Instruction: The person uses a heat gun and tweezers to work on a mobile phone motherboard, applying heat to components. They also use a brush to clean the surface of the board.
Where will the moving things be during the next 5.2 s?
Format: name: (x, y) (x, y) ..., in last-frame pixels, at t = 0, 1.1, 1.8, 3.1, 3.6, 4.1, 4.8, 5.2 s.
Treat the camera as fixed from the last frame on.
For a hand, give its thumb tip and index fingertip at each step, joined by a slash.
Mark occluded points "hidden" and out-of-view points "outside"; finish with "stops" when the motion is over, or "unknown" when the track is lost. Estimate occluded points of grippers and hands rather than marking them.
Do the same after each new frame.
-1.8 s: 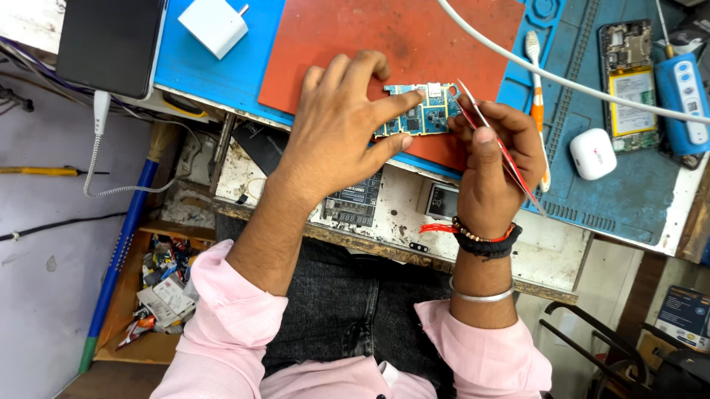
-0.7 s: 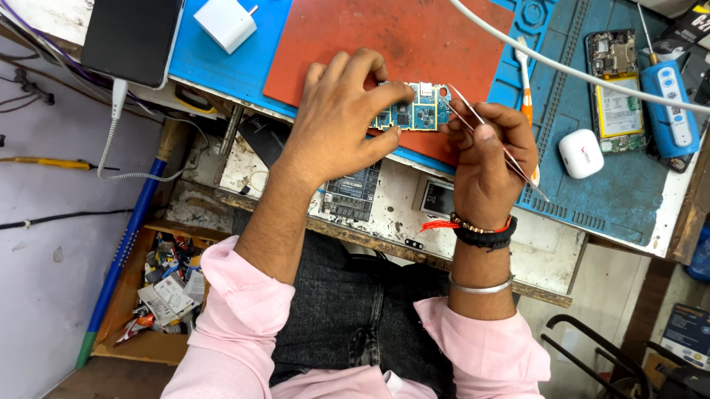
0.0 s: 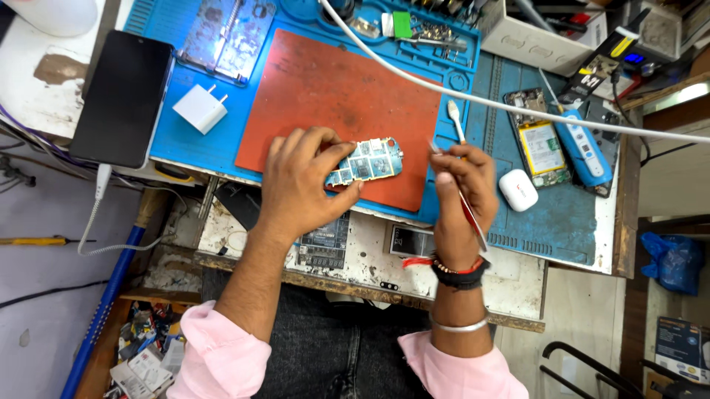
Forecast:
red tweezers: (461, 199) (446, 117) stops
orange and white toothbrush: (460, 133) (480, 154) (461, 183) (398, 227) (388, 236) (392, 239) (382, 234) (391, 228)
left hand: (357, 186)/(352, 148) (348, 184)/(342, 146) (354, 177)/(345, 138) (350, 165)/(357, 150) (347, 185)/(360, 136) (348, 187)/(358, 138) (355, 192)/(359, 136) (346, 190)/(358, 137)
right hand: (441, 171)/(438, 154) (478, 136)/(480, 107) (462, 168)/(430, 157) (371, 208)/(373, 193) (372, 204)/(380, 194) (366, 205)/(358, 184) (366, 193)/(360, 153) (375, 196)/(370, 153)

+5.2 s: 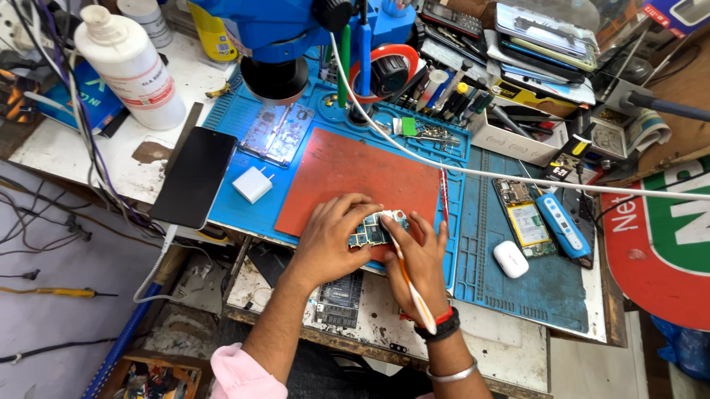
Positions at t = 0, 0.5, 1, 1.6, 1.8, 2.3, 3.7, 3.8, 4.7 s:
left hand: (366, 249)/(377, 207) (368, 252)/(378, 207) (366, 253)/(375, 212) (365, 255)/(377, 216) (369, 256)/(380, 214) (376, 258)/(384, 205) stops

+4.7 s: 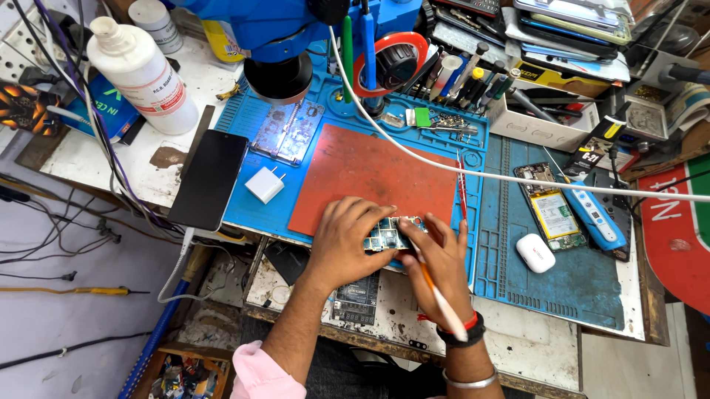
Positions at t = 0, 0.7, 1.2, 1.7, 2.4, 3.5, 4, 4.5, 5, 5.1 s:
orange and white toothbrush: (429, 280) (436, 286) (435, 289) (432, 293) (422, 290) (420, 291) (421, 288) (424, 293) (426, 294) (429, 298)
left hand: (394, 253)/(393, 208) (395, 255)/(393, 212) (392, 259)/(392, 217) (394, 258)/(392, 223) (395, 260)/(392, 223) (395, 264)/(397, 209) (393, 260)/(395, 219) stops
right hand: (405, 255)/(402, 223) (410, 264)/(402, 243) (412, 268)/(403, 251) (414, 262)/(407, 244) (408, 264)/(399, 238) (397, 267)/(398, 231) (397, 263)/(398, 229) (396, 265)/(396, 238) (396, 265)/(401, 232) (397, 267)/(402, 233)

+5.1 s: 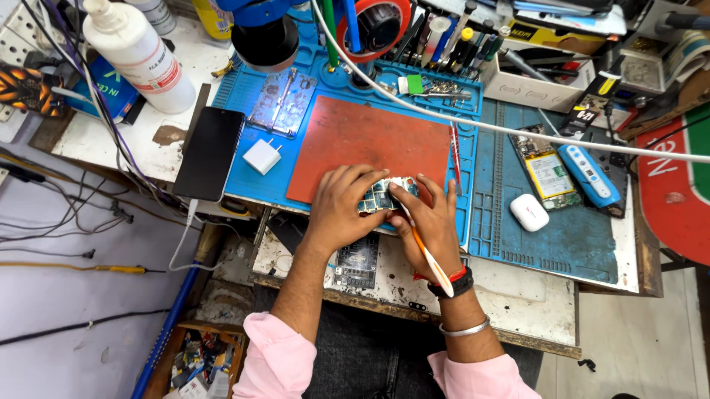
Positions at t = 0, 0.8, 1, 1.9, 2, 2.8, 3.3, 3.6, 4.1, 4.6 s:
orange and white toothbrush: (419, 242) (407, 236) (409, 236) (407, 250) (414, 254) (404, 254) (404, 247) (404, 249) (404, 256) (402, 258)
left hand: (385, 212)/(385, 171) (380, 212)/(383, 170) (384, 217)/(386, 167) (374, 216)/(384, 180) (375, 217)/(383, 181) (375, 216)/(382, 167) (373, 215)/(383, 172) (374, 218)/(383, 179) (373, 216)/(384, 179) (377, 216)/(382, 186)
right hand: (388, 215)/(392, 182) (382, 218)/(392, 187) (382, 218)/(387, 183) (397, 231)/(389, 198) (402, 233)/(393, 203) (399, 233)/(389, 203) (394, 229)/(390, 194) (394, 231)/(387, 196) (394, 238)/(387, 202) (391, 240)/(380, 210)

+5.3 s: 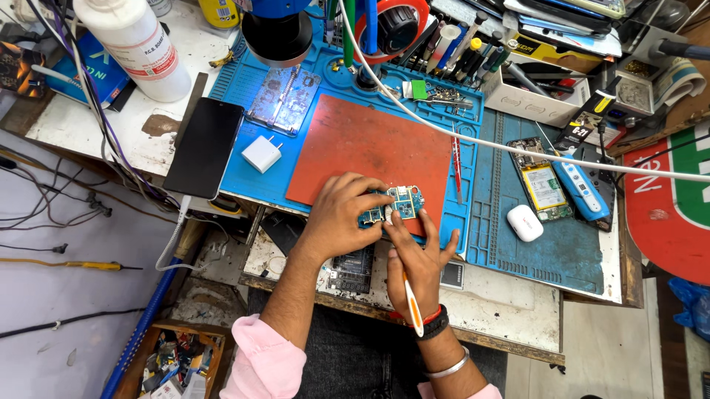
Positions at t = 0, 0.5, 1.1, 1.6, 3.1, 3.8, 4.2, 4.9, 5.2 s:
red tweezers: (456, 163) (456, 163) (456, 163) (456, 163) (456, 163) (454, 150) (461, 164) (492, 185) (510, 207)
orange and white toothbrush: (404, 272) (407, 274) (411, 274) (413, 261) (424, 272) (426, 191) stops
left hand: (379, 227)/(389, 199) (380, 227)/(390, 195) (380, 226)/(389, 195) (377, 225)/(386, 196) (378, 224)/(387, 197) (377, 226)/(387, 197) (375, 226)/(386, 198) (372, 218)/(381, 189) (380, 217)/(380, 186)
right hand: (393, 253)/(384, 224) (395, 255)/(386, 225) (402, 253)/(394, 223) (404, 242)/(401, 214) (413, 249)/(409, 224) (450, 187)/(434, 174) (463, 186)/(464, 170) (481, 185)/(487, 183) (480, 189)/(475, 186)

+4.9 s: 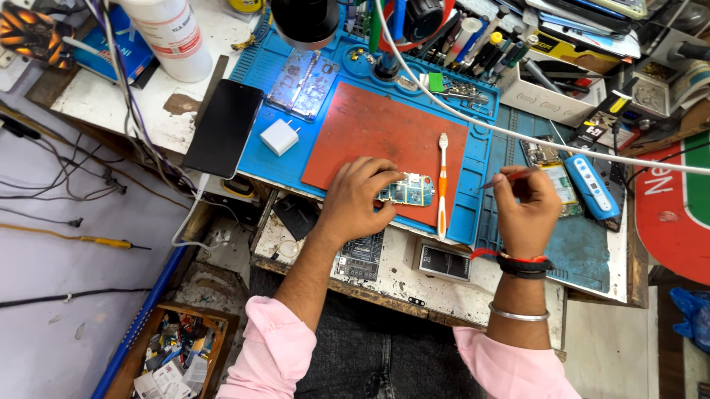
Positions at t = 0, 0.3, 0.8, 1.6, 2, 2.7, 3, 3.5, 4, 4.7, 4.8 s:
red tweezers: (511, 177) (529, 201) (471, 209) (470, 214) (470, 220) (470, 232) (468, 228) (466, 230) (462, 227) (468, 225) (471, 224)
left hand: (389, 205)/(400, 177) (397, 205)/(399, 174) (397, 203)/(399, 175) (397, 204)/(401, 175) (399, 204)/(403, 175) (402, 204)/(399, 181) stops
right hand: (500, 177)/(506, 176) (499, 181)/(494, 178) (436, 204)/(436, 196) (430, 207)/(433, 199) (431, 210)/(434, 190) (428, 219)/(426, 208) (434, 212)/(429, 202) (430, 213)/(427, 204) (427, 213)/(423, 205) (434, 212)/(428, 203) (436, 211)/(431, 204)

